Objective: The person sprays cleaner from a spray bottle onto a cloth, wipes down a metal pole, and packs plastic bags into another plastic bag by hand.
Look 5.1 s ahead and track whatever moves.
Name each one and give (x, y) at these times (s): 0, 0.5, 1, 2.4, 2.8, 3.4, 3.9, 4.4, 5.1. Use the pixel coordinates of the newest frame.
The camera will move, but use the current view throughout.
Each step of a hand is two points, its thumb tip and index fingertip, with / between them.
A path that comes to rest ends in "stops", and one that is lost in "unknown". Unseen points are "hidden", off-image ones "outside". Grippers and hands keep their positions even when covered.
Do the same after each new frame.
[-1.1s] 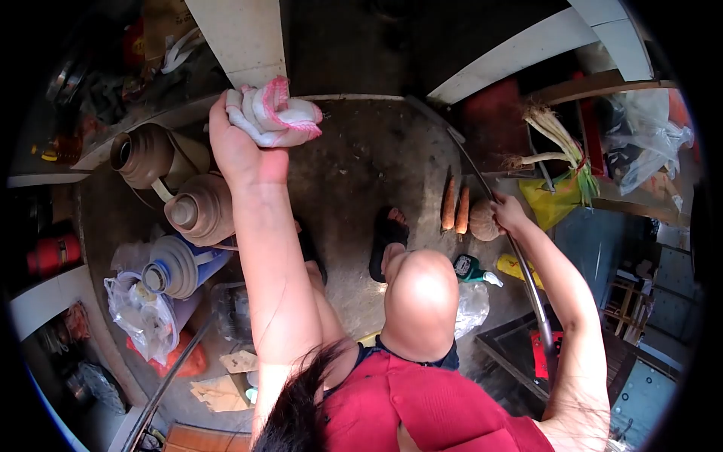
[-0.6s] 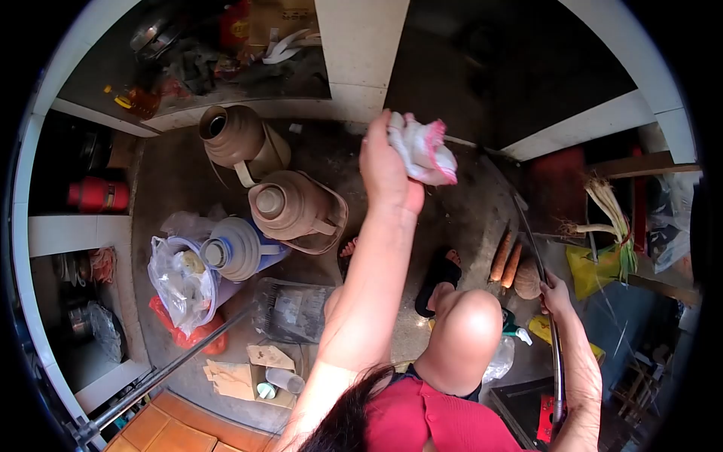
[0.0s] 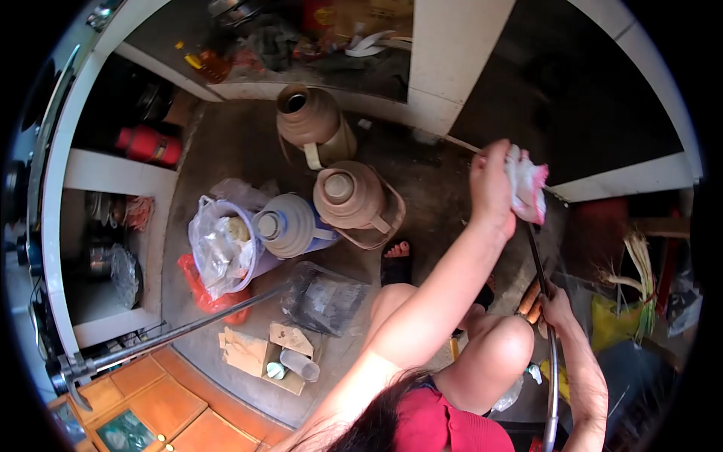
white cloth with pink trim: (525, 186) (460, 149) (449, 145) (475, 155) (481, 158) (497, 163) (501, 167) (504, 200) (504, 309)
broom with metal handle: (542, 282) (553, 265) (551, 280) (548, 280) (567, 300) (574, 292) (539, 319) (540, 322) (510, 323)
left hand: (503, 140)/(509, 144) (424, 116)/(436, 115) (413, 116)/(427, 111) (448, 120)/(459, 118) (460, 121)/(469, 121) (476, 127)/(486, 124) (477, 131)/(489, 128) (496, 161)/(502, 165) (502, 304)/(504, 278)
right hand: (541, 297)/(543, 277) (552, 279)/(556, 258) (553, 295)/(553, 273) (547, 290)/(546, 275) (564, 333)/(566, 313) (571, 302)/(568, 294) (540, 353)/(539, 332) (530, 342)/(540, 327) (510, 340)/(517, 329)

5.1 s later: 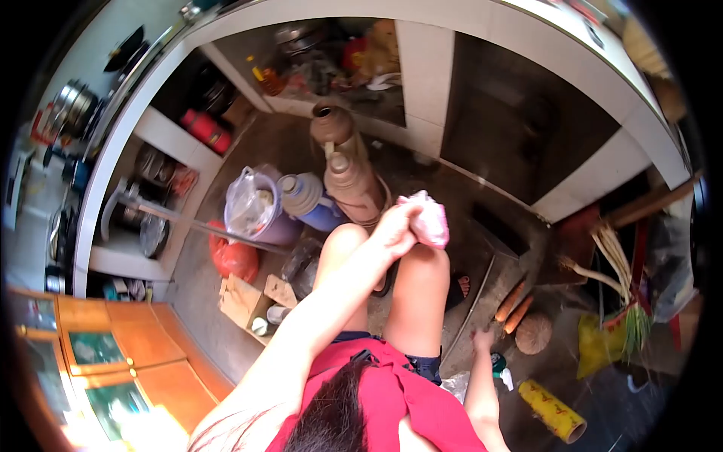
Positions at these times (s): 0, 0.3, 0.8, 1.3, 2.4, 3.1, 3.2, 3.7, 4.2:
white cloth with pink trim: (427, 219) (421, 221) (377, 211) (391, 220) (367, 216) (397, 212) (403, 210) (428, 197) (396, 200)
dustpan with long metal handle: (220, 233) (220, 233) (220, 233) (234, 220) (185, 247) (192, 263) stops
left hand: (421, 208)/(426, 197) (416, 210)/(417, 200) (301, 228)/(299, 219) (221, 218)/(228, 229) (177, 235)/(184, 248) (195, 253)/(185, 265) (224, 242)/(211, 246) (362, 240)/(356, 203) (353, 226)/(354, 201)
right hand: (477, 328)/(486, 322) (460, 251)/(483, 224) (376, 210)/(377, 204) (389, 216)/(389, 211) (365, 215)/(367, 206) (397, 213)/(395, 204) (407, 209)/(404, 201) (437, 193)/(424, 189) (403, 200)/(394, 198)

